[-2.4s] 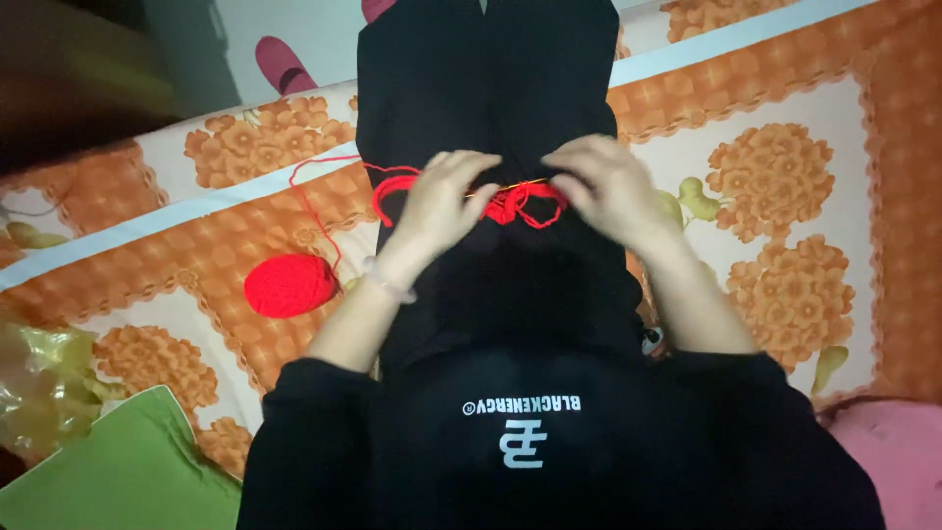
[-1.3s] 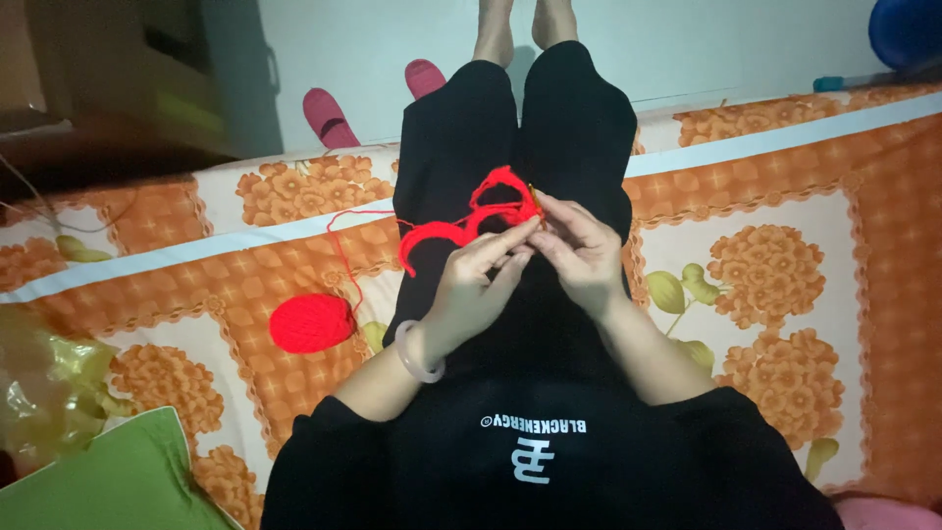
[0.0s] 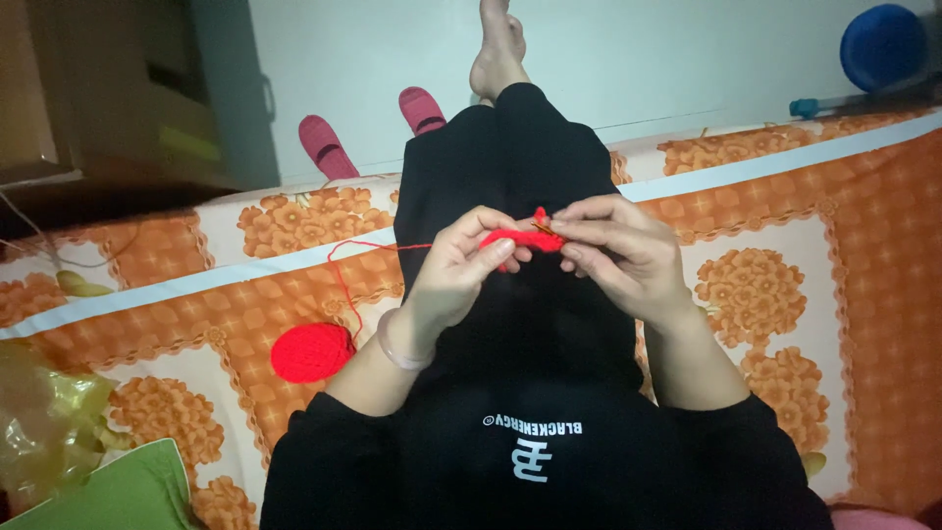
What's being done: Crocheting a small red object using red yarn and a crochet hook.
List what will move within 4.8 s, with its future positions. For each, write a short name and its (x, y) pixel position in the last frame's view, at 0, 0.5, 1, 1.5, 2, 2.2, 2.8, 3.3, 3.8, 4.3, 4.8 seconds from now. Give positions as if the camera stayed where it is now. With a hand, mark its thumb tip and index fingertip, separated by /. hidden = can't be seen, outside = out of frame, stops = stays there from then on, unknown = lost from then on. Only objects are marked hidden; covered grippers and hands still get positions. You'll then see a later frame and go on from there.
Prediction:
red crocheted strip: (524, 238) (514, 276) (544, 286) (589, 282) (514, 342) (544, 293) (570, 305) (557, 313) (512, 324) (523, 332) (512, 364)
gold crochet hook: (545, 230) (532, 262) (601, 265) (589, 293) (575, 326) (615, 279) (637, 276) (642, 284) (553, 313) (566, 319) (558, 361)
left hand: (511, 241)/(518, 231) (493, 253)/(531, 203) (465, 218)/(480, 154) (392, 159)/(459, 115) (479, 288)/(572, 204) (498, 278)/(580, 189) (473, 223)/(567, 226) (488, 243)/(518, 299) (547, 273)/(568, 215) (548, 259)/(570, 226) (539, 273)/(536, 263)
right hand: (568, 244)/(555, 224) (574, 272)/(560, 257) (626, 275)/(619, 252) (689, 265)/(680, 255) (614, 307)/(590, 301) (636, 273)/(620, 268) (651, 269)/(637, 266) (648, 277)/(635, 277) (596, 288)/(562, 293) (601, 299)/(572, 303) (595, 331)/(574, 347)

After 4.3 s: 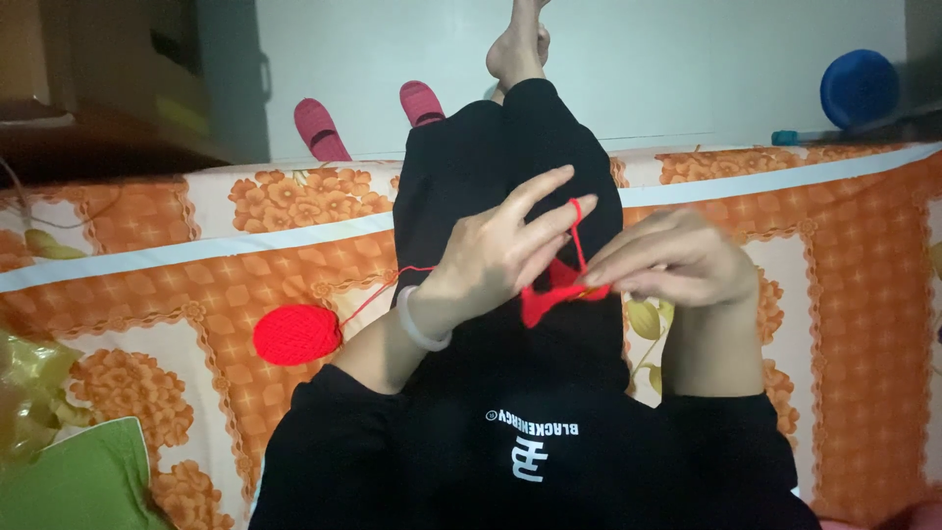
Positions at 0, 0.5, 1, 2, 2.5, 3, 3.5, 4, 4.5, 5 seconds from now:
red crocheted strip: (556, 291) (546, 323) (555, 263) (511, 207) (510, 208) (524, 222) (526, 228) (535, 225) (545, 203) (540, 206)
gold crochet hook: (589, 291) (581, 331) (569, 264) (575, 228) (570, 208) (592, 229) (609, 235) (612, 251) (615, 208) (615, 225)
left hand: (563, 241)/(590, 207) (552, 255)/(550, 245) (556, 281)/(570, 192) (538, 208)/(495, 137) (529, 188)/(480, 125) (551, 230)/(497, 156) (550, 229)/(514, 159) (566, 224)/(523, 161) (574, 192)/(526, 148) (564, 202)/(514, 144)
right hand: (614, 282)/(585, 284) (609, 311)/(586, 326) (604, 264)/(574, 257) (642, 227)/(627, 196) (590, 242)/(589, 216) (575, 230)/(580, 220) (581, 233)/(589, 230) (572, 231)/(604, 243) (597, 188)/(609, 208) (585, 207)/(609, 220)

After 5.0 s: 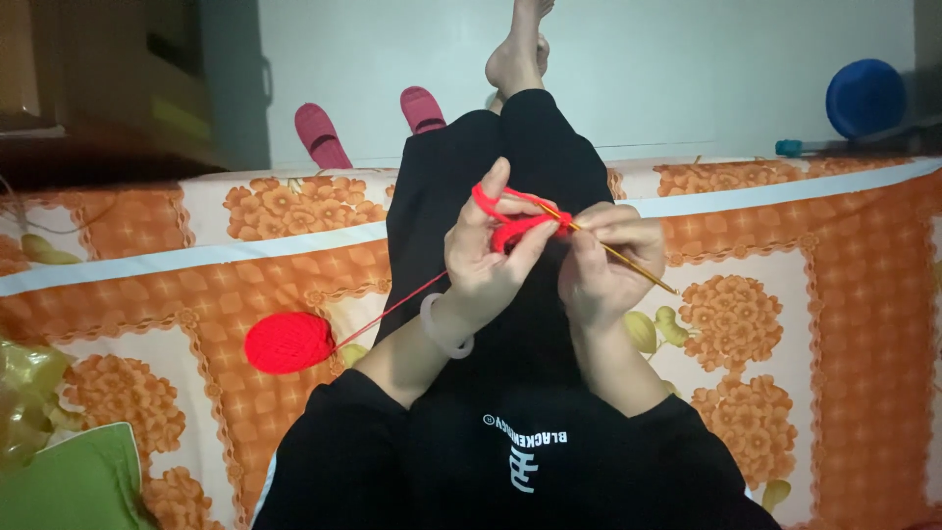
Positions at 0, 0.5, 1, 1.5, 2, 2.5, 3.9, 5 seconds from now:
red crocheted strip: (528, 228) (526, 242) (519, 231) (519, 239) (518, 240) (532, 257) (521, 291) (515, 278)
gold crochet hook: (605, 247) (605, 259) (574, 230) (594, 245) (608, 254) (602, 250) (620, 253) (632, 262)
left hand: (553, 223)/(501, 166) (548, 236)/(520, 208) (535, 228)/(487, 163) (537, 239)/(501, 160) (542, 250)/(513, 172) (541, 249)/(514, 186) (520, 279)/(568, 220) (530, 281)/(562, 208)
right hand: (575, 229)/(600, 242) (574, 245)/(592, 252) (570, 227)/(572, 233) (580, 240)/(588, 240) (589, 249)/(590, 249) (589, 251)/(587, 246) (620, 256)/(607, 256) (616, 259)/(607, 260)

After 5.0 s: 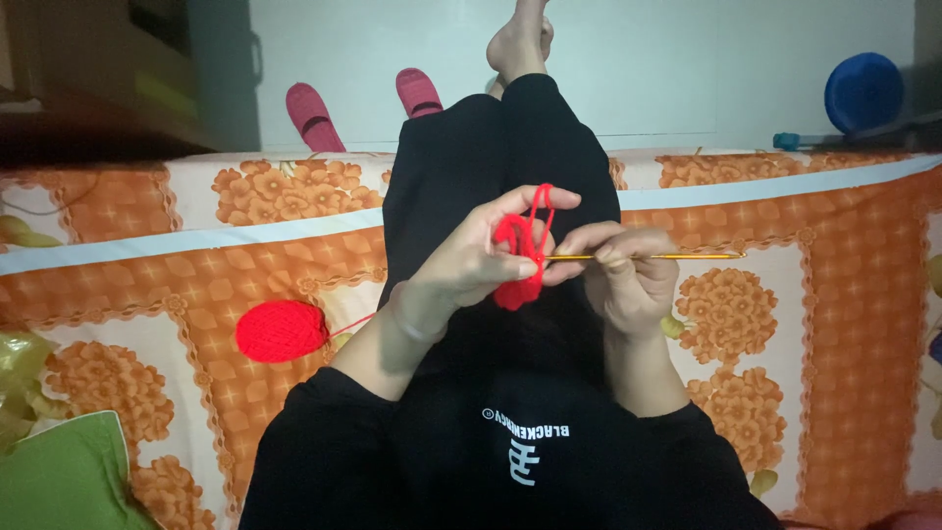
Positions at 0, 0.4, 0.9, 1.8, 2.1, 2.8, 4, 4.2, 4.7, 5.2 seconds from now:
red crocheted strip: (520, 271) (517, 271) (518, 241) (529, 246) (533, 242) (536, 243) (537, 243) (537, 242) (532, 242) (525, 245)
gold crochet hook: (639, 256) (626, 246) (609, 261) (608, 263) (621, 256) (622, 237) (616, 240) (613, 227) (630, 238) (624, 233)
left hand: (536, 275)/(569, 199) (529, 271)/(580, 211) (553, 252)/(533, 179) (560, 248)/(529, 185) (551, 247)/(532, 189) (530, 232)/(527, 187) (537, 245)/(514, 172) (530, 237)/(518, 176) (528, 235)/(514, 173) (535, 243)/(517, 171)
right hand: (623, 254)/(613, 254) (616, 246)/(605, 247) (578, 258)/(592, 254) (570, 245)/(597, 254) (578, 240)/(605, 248) (593, 234)/(609, 233) (593, 233)/(612, 229) (595, 222)/(607, 221) (596, 229)/(618, 228) (594, 229)/(615, 226)

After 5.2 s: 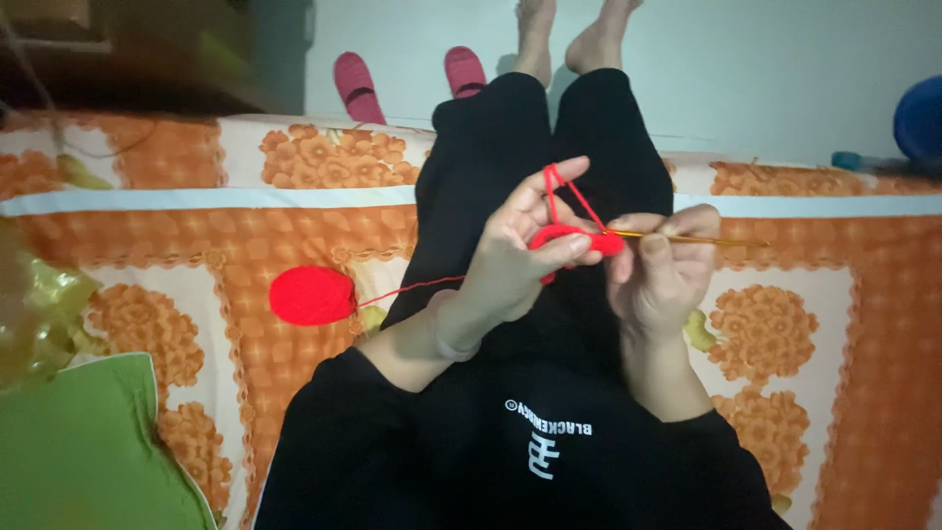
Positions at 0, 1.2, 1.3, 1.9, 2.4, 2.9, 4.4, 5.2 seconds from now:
gold crochet hook: (681, 238) (704, 253) (707, 255) (673, 239) (679, 239) (682, 236) (674, 225) (698, 251)
left hand: (590, 239)/(577, 163) (584, 237)/(582, 176) (584, 238)/(583, 173) (592, 257)/(582, 170) (588, 244)/(582, 176) (583, 246)/(576, 183) (581, 235)/(567, 161) (583, 241)/(564, 165)
right hand: (650, 231)/(671, 231) (639, 249)/(671, 249) (643, 247)/(674, 248) (637, 235)/(658, 233) (650, 234)/(668, 234) (655, 234)/(669, 232) (644, 225)/(658, 222) (641, 244)/(667, 245)

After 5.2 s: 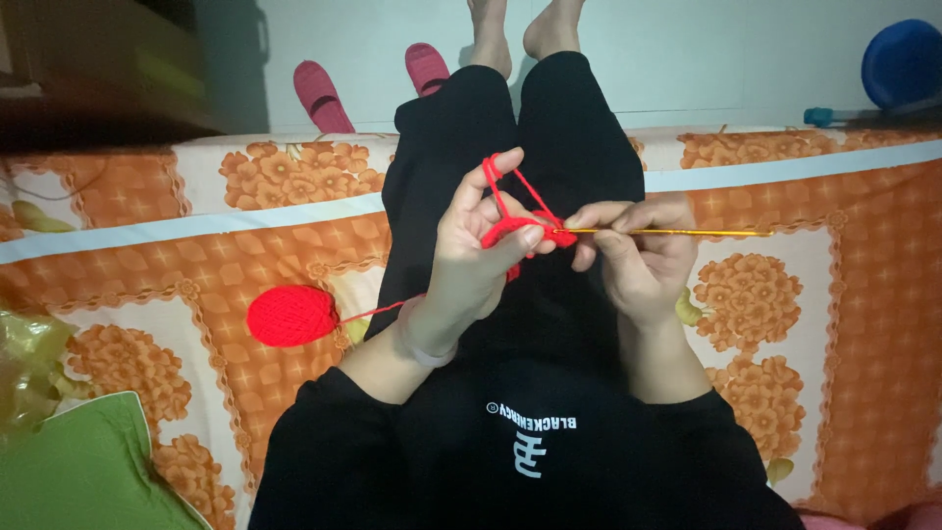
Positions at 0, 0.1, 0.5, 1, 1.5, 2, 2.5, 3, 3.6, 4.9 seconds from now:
gold crochet hook: (659, 231) (665, 237) (656, 275) (639, 204) (662, 242) (660, 246) (643, 287) (631, 293) (589, 284) (603, 293)
left hand: (542, 234)/(516, 158) (542, 234)/(515, 158) (544, 239)/(502, 161) (539, 224)/(519, 155) (537, 227)/(510, 157) (538, 229)/(508, 159) (550, 240)/(513, 168) (539, 229)/(513, 160) (556, 231)/(498, 167) (543, 219)/(496, 153)
right hand: (602, 230)/(629, 228) (601, 232)/(626, 233) (580, 245)/(600, 258) (604, 211)/(622, 206) (598, 229)/(622, 233) (594, 232)/(619, 239) (574, 229)/(564, 240) (577, 234)/(581, 240) (545, 238)/(548, 244) (559, 246)/(553, 255)

